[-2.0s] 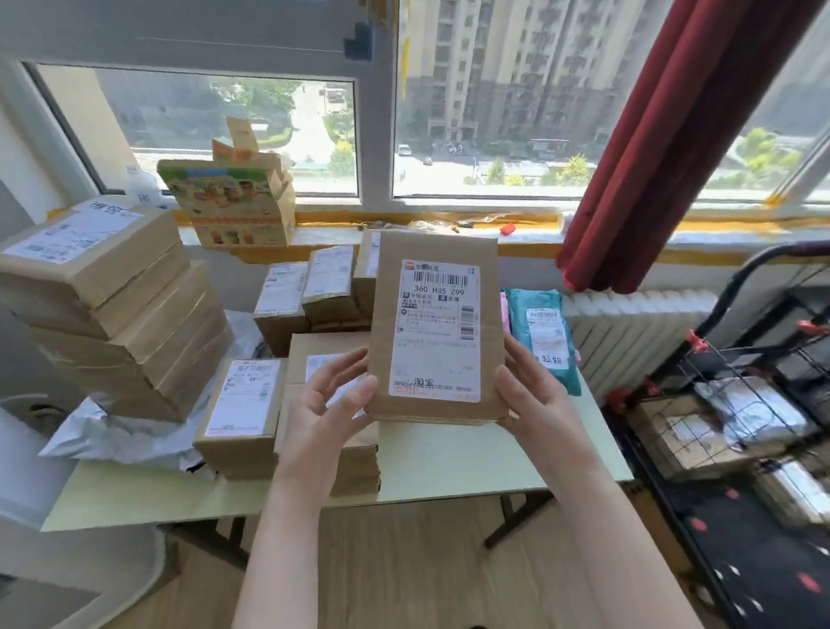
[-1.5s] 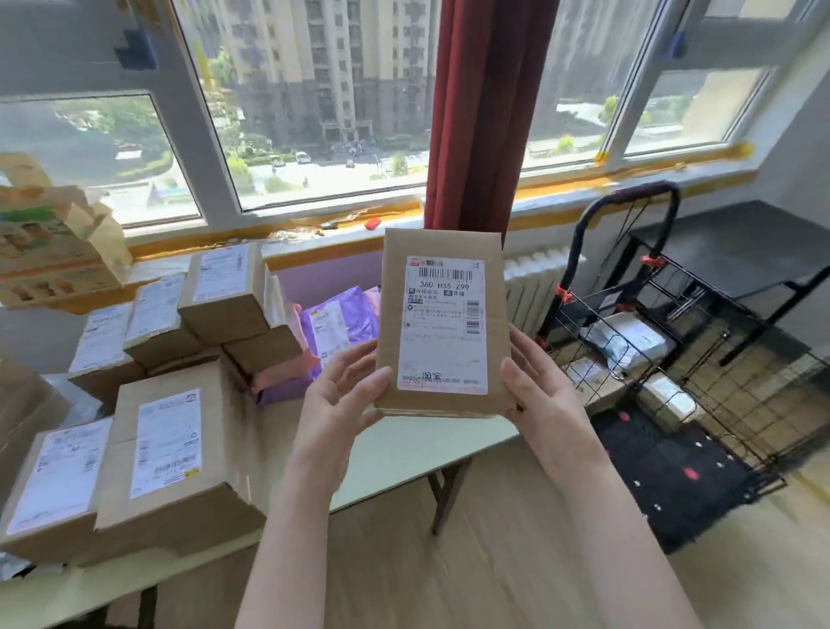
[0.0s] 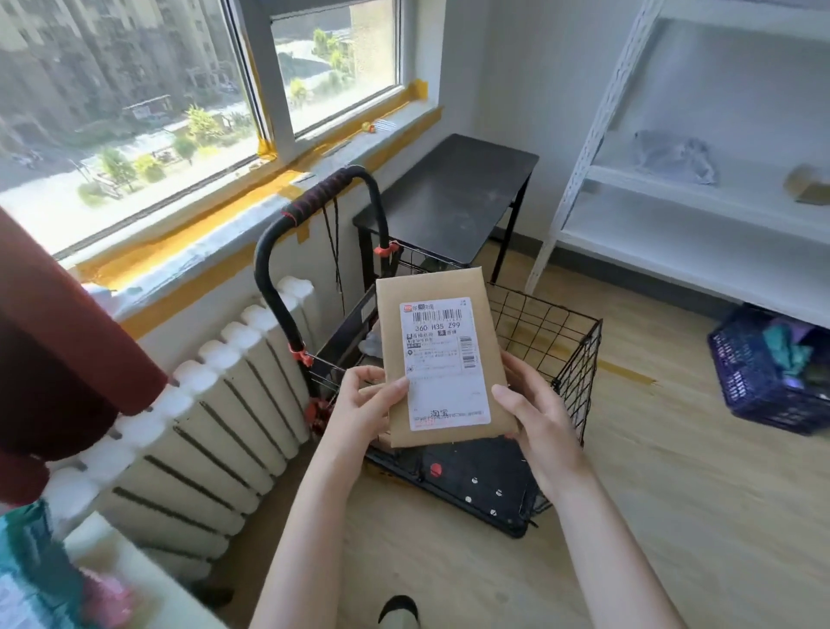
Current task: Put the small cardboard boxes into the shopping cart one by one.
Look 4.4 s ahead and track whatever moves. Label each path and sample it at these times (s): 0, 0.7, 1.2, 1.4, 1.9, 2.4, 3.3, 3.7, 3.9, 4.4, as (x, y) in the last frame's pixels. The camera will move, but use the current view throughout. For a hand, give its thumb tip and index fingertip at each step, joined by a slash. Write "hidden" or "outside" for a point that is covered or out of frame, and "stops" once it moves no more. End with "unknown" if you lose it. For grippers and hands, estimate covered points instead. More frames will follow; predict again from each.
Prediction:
small cardboard box with large white label: (441, 358) (484, 326) (487, 362) (473, 379) (458, 403) stops
left hand: (415, 380)/(391, 378) (486, 343)/(431, 329) (467, 347)/(450, 341) (451, 372)/(438, 368) (436, 393)/(425, 387) (432, 405)/(427, 390) (445, 398)/(444, 389) (460, 357)/(461, 360) (472, 337)/(474, 340) (463, 277)/(469, 277)
right hand: (493, 389)/(489, 352) (512, 336)/(523, 342) (504, 356)/(520, 366) (489, 366)/(503, 379) (465, 395)/(475, 403) (466, 407)/(470, 409) (473, 398)/(498, 395) (486, 371)/(484, 365) (495, 350)/(489, 345) (473, 283)/(466, 286)

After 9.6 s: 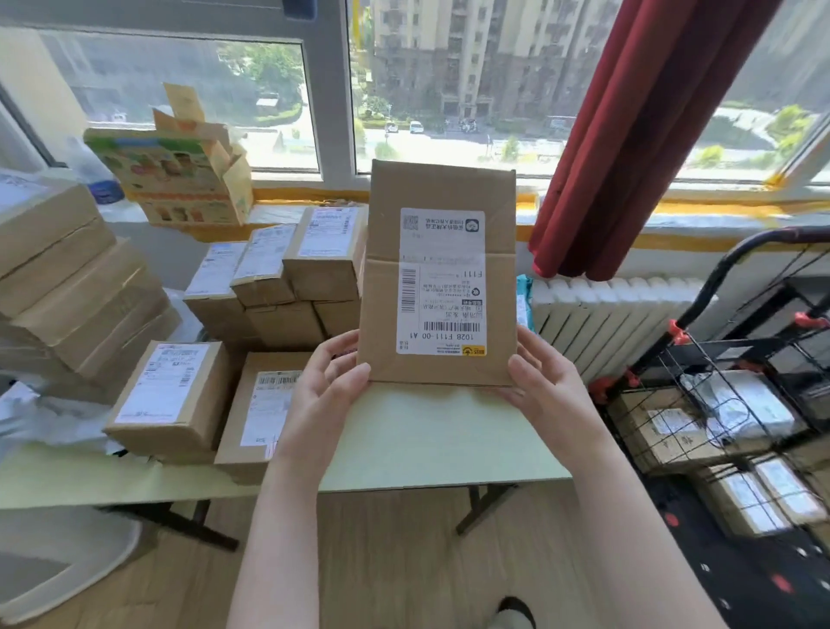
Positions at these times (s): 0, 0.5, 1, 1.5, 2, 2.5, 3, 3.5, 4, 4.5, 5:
cardboard box with yellow-marked label: (440, 276) (587, 255) (823, 278) outside outside outside outside outside outside (824, 559) outside
left hand: (368, 373)/(369, 336) (519, 337)/(502, 307) (763, 345)/(720, 314) outside outside outside outside outside (799, 535)/(803, 539) (783, 518)/(796, 515) (726, 510)/(765, 493)
right hand: (504, 365)/(493, 317) (668, 350)/(630, 303) outside outside outside outside outside outside outside (810, 582)/outside (796, 551)/outside

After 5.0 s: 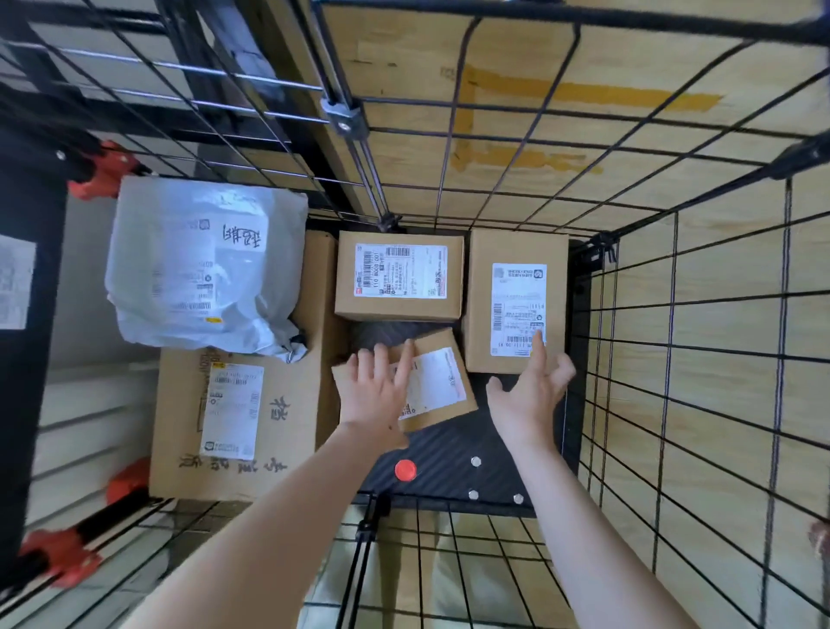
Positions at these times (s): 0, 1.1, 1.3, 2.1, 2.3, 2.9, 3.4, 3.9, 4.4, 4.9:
small cardboard box with large white label: (410, 386) (367, 430) (363, 431) (358, 460) (358, 460) (359, 441) (360, 440) (360, 434) (359, 432) (371, 431)
small cardboard box with barcode label: (399, 275) (388, 285) (390, 297) (375, 315) (378, 304) stops
left hand: (413, 437)/(404, 336) (407, 466)/(322, 433) (407, 463)/(326, 433) (355, 394)/(333, 337) (365, 415)/(325, 341) (368, 413)/(312, 357) (369, 411)/(319, 352) (365, 401)/(322, 348) (367, 396)/(348, 344) (386, 385)/(381, 326)
right hand: (499, 382)/(538, 335) (411, 338)/(416, 273) (400, 353)/(423, 288) (344, 356)/(409, 306) (395, 371)/(454, 355) (382, 412)/(419, 360) (385, 434)/(412, 379) (394, 453)/(402, 389) (386, 411)/(404, 344) (441, 382)/(452, 329)

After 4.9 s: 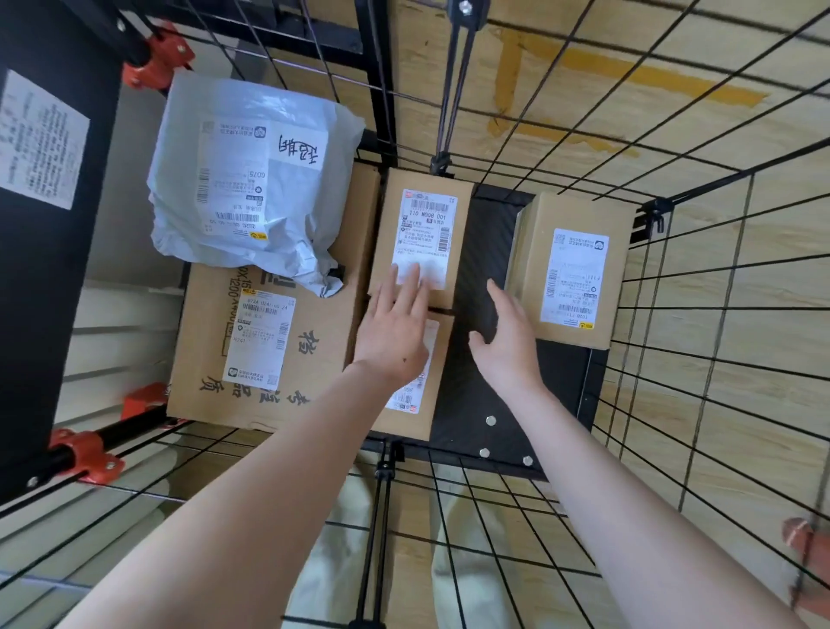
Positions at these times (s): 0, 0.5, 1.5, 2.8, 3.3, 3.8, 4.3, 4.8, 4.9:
cardboard box with yellow-marked label: (572, 272) (565, 273) (513, 260) stops
left hand: (419, 329)/(422, 268) (521, 324)/(530, 297) (481, 303)/(485, 292) unknown
right hand: (476, 331)/(492, 279) (571, 323)/(608, 289) (565, 327)/(551, 294) unknown

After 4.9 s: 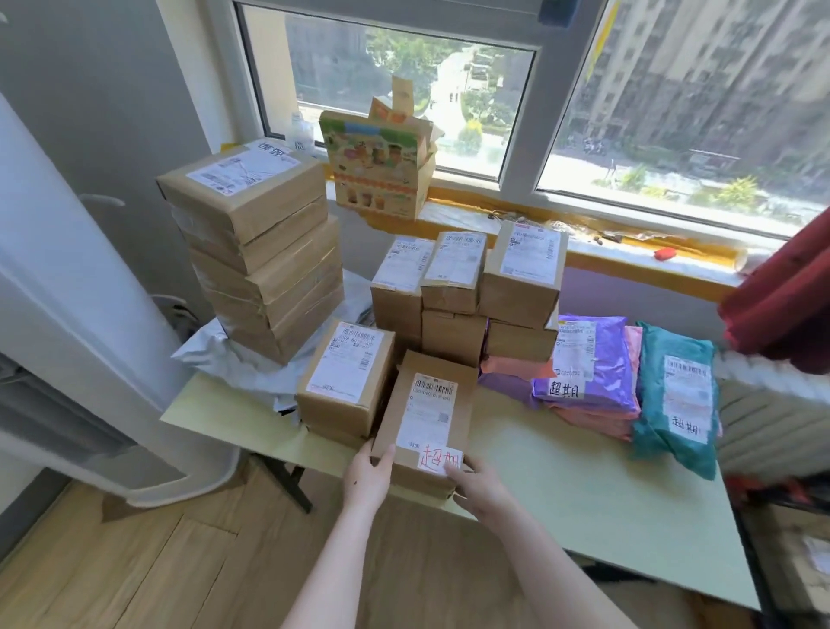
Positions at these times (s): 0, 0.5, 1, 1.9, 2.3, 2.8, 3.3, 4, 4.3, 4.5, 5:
cardboard box with red handwritten sticker: (427, 418) (486, 455) (708, 506) outside outside outside outside outside outside outside outside
left hand: (391, 443)/(381, 440) (455, 515)/(433, 493) (694, 605)/(646, 552) outside outside outside outside outside outside outside outside
right hand: (444, 469)/(444, 461) (518, 534)/(509, 509) outside/(777, 587) outside outside outside outside outside outside outside outside

